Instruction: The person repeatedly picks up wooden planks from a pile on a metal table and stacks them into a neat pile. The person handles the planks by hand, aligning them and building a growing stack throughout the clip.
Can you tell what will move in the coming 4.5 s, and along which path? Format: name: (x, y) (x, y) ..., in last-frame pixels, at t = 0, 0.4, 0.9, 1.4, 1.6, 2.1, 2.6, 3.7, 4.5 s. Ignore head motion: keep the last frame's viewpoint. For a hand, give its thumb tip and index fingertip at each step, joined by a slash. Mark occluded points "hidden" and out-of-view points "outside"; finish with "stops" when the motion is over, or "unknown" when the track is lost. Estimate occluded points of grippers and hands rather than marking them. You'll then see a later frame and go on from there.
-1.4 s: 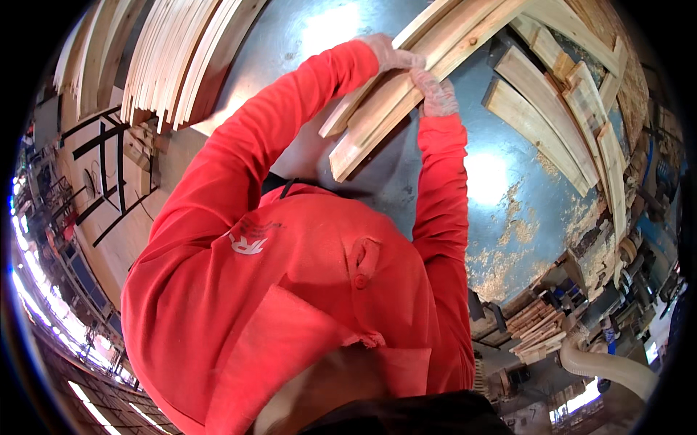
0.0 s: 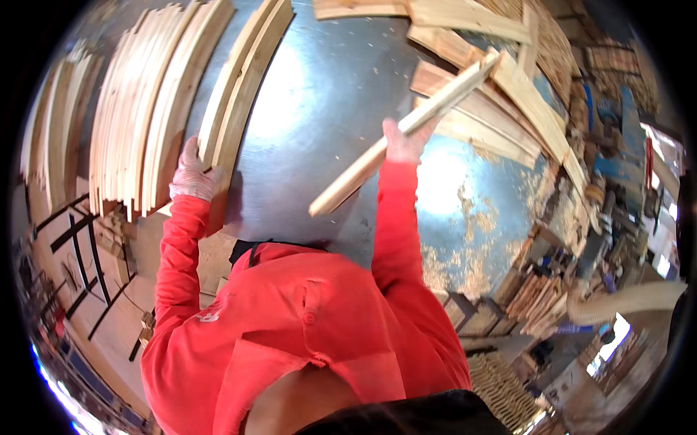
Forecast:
pale wooden plank: (242, 109) (216, 106) (198, 111) (186, 117) (186, 117) hidden hidden hidden hidden
pale wooden plank: (405, 130) (270, 140) (302, 97) (268, 93) (262, 98) (456, 275) (439, 287) hidden hidden
pale wooden plank: hidden hidden hidden (402, 135) (402, 135) (378, 161) (365, 117) (326, 183) (282, 163)
tan wooden plank: hidden hidden hidden hidden hidden hidden hidden (365, 177) (301, 126)
knotty wooden plank: hidden hidden hidden hidden hidden hidden hidden (504, 134) (413, 46)
left hand: (225, 169)/(197, 138) (212, 176)/(184, 151) (187, 171)/(158, 144) (268, 179)/(237, 136) (230, 154)/(207, 122) (373, 136)/(361, 89) (400, 69)/(371, 33) (309, 148)/(289, 131) (303, 147)/(292, 128)
right hand: (382, 119)/(427, 115) (277, 136)/(267, 123) (283, 133)/(307, 89) (261, 109)/(275, 71) (262, 121)/(256, 88) (397, 274)/(429, 271) (439, 282)/(437, 285) (380, 158)/(437, 147) (409, 74)/(405, 36)

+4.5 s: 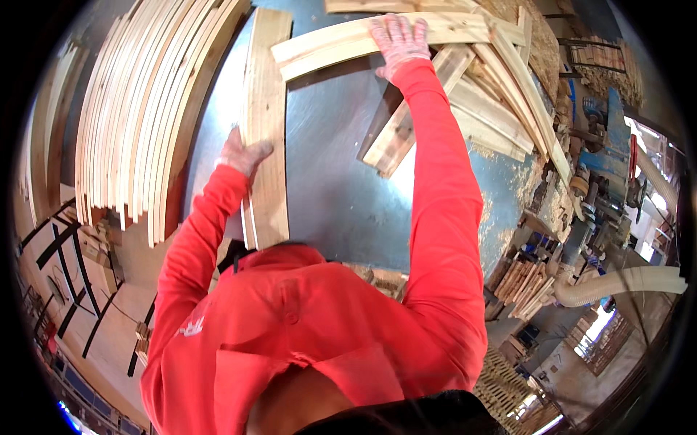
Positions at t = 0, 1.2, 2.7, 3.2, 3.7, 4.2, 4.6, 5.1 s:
wide bundle of wooden planks: (147, 114) (147, 114) (147, 114) (147, 114) (147, 114) (171, 107) (157, 94) (119, 62)
pale wooden plank: (249, 163) (226, 129) hidden hidden hidden hidden hidden hidden
tan wooden plank: (267, 125) (243, 123) (194, 117) hidden hidden hidden hidden hidden
knotty wooden plank: (381, 35) (360, 113) (303, 105) hidden hidden hidden hidden hidden
dark-streaked wooden plank: (416, 114) hidden (328, 83) (313, 84) stops
left hand: (270, 146)/(257, 128) (242, 146)/(214, 114) (199, 148)/(171, 119) (88, 109)/(90, 104) unknown
right hand: (379, 63)/(374, 25) (413, 181)/(430, 148) (297, 125)/(322, 88) (314, 51)/(338, 9) (285, 118)/(305, 96) (254, 59)/(259, 49) (264, 31)/(251, 25) outside

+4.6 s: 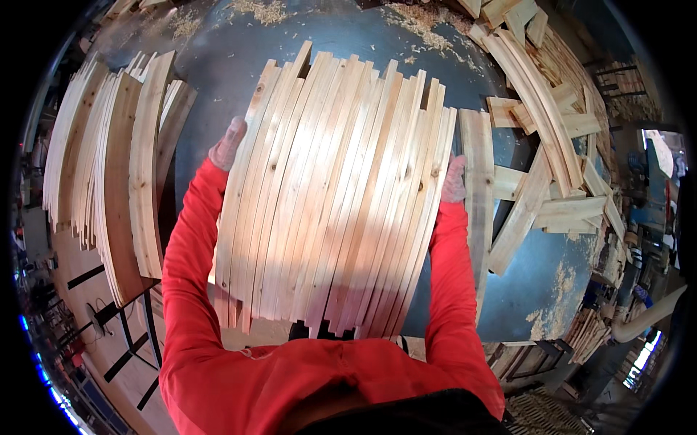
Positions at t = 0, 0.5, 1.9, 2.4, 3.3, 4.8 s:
wide bundle of wooden planks: (332, 190) (341, 157) (309, 193) (306, 193) (279, 201) (279, 201)
bunch of thin wooden slats: hidden hidden hidden (138, 163) (164, 177) (163, 142)
left hand: (236, 119)/(260, 122) (174, 89)/(206, 71) (214, 196)/(199, 192) (153, 228)/(113, 211) (257, 194)/(225, 164) (170, 188)/(143, 169)
right hand: (465, 157)/(434, 136) (504, 123)/(507, 97) (394, 223)/(417, 192) (374, 221)/(404, 190) (314, 18)/(318, 11) (187, 127)/(222, 91)

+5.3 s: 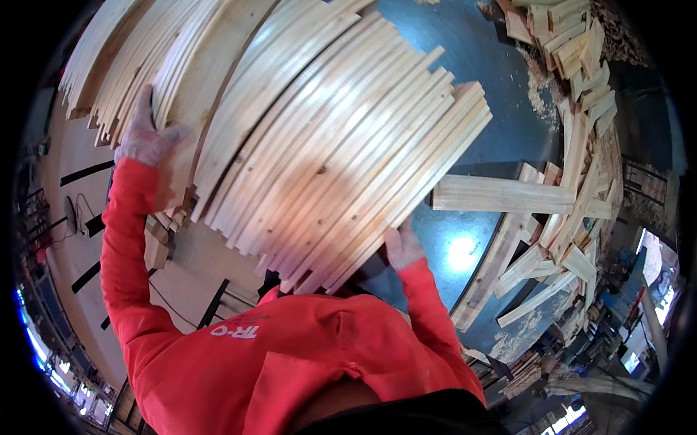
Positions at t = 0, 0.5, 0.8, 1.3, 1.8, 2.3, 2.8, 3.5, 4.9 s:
wide bundle of wooden planks: (343, 158) (317, 127) (301, 99) (268, 67) (257, 80) stops
bunch of thin wooden slats: (196, 82) (192, 62) (159, 51) (170, 28) (211, 31) (262, 55) hidden hidden hidden
tan wooden plank: (503, 196) (503, 196) (503, 196) (503, 196) (518, 200) (440, 200) (481, 220) (469, 221) (409, 127)
pale wooden plank: hidden hidden hidden hidden hidden (551, 278) (554, 205) hidden (419, 196)
left hand: (183, 130)/(153, 86) (182, 161)/(137, 120) (159, 170)/(113, 137) (145, 132)/(116, 93) (156, 114)/(137, 73) (410, 226)/(410, 214) (470, 238)/(462, 232) (478, 242)/(466, 234) (429, 187)/(385, 169)
right hand: (382, 229)/(400, 210) (389, 199)/(363, 202) (359, 182)/(349, 179) (253, 134)/(271, 109) (444, 131)/(499, 155) (461, 256)/(482, 233) (515, 252)/(526, 226) (521, 199)/(526, 171) (471, 232)/(502, 204)

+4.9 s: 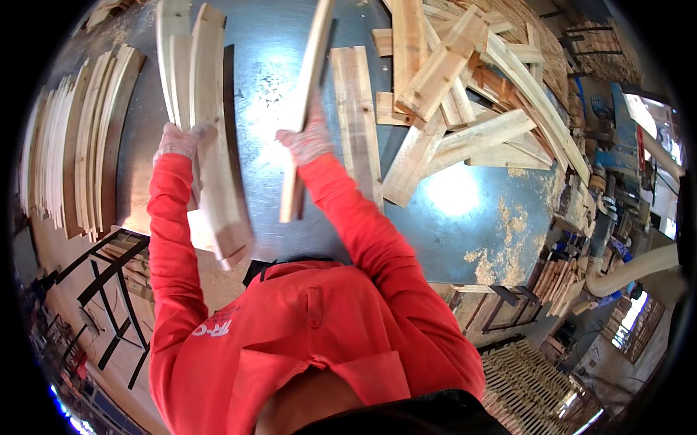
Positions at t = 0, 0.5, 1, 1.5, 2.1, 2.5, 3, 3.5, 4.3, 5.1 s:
tan wooden plank: (176, 98) (214, 115) hidden hidden hidden hidden hidden hidden hidden hidden
pale wooden plank: (307, 103) (235, 128) (235, 128) (235, 128) hidden hidden hidden hidden hidden hidden
tan wooden plank: (444, 65) (455, 52) (420, 58) (240, 122) (240, 122) hidden hidden hidden hidden hidden
tan wooden plank: (408, 43) (408, 43) (408, 43) (408, 43) (305, 99) (251, 142) (251, 142) (251, 142) (251, 142) hidden
pale wooden plank: hidden hidden hidden hidden (422, 47) (419, 20) (355, 123) (338, 131) hidden hidden
pale wooden plank: hidden hidden hidden hidden hidden hidden (417, 32) (351, 118) (292, 119) (248, 176)
small bunch of wooden planks: hidden hidden hidden hidden hidden hidden hidden (508, 138) (466, 118) (294, 162)
left hand: (209, 125)/(183, 134) (240, 192)/(195, 166) (226, 178)/(190, 155) (234, 190)/(195, 160) (236, 187)/(194, 158) (234, 194)/(196, 159) (328, 126)/(360, 143) (356, 144)/(349, 141) (299, 164)/(281, 162) (244, 184)/(230, 157)
right hand: (275, 134)/(313, 93) (396, 72)/(453, 63) (393, 113)/(427, 81) (322, 85)/(371, 58) (278, 151)/(299, 127) (386, 38)/(384, 4) (395, 112)/(435, 77) (388, 144)/(420, 115) (440, 136)/(455, 102) (274, 175)/(308, 145)

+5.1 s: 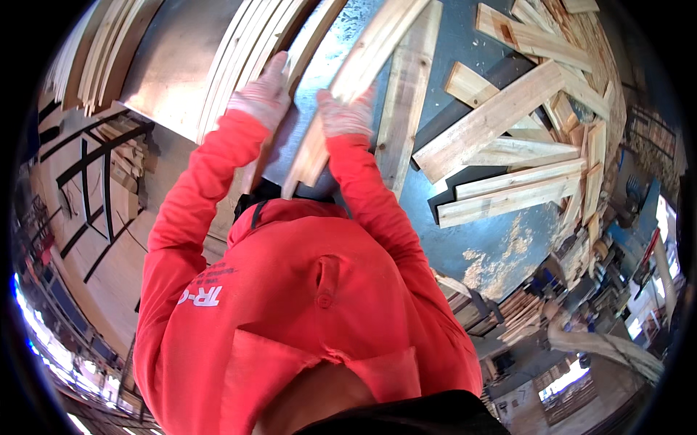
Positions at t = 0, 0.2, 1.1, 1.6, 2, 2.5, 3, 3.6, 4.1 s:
dark-streaked wooden plank: (407, 103) (407, 103) (407, 103) (407, 103) (407, 103) (398, 80) (370, 102) (366, 91) hidden
small bunch of wooden planks: (348, 87) (312, 66) hidden hidden hidden hidden hidden hidden hidden
narrow bundle of wooden planks: (251, 60) (249, 64) hidden (264, 31) (182, 38) (141, 44) stops
tan wooden plank: (490, 122) (490, 122) (490, 122) (490, 122) (490, 122) (490, 122) (490, 122) (490, 122) outside
left hand: (281, 91)/(276, 56) (231, 46)/(218, 35) unknown
right hand: (319, 92)/(367, 76) (284, 91)/(339, 68) unknown

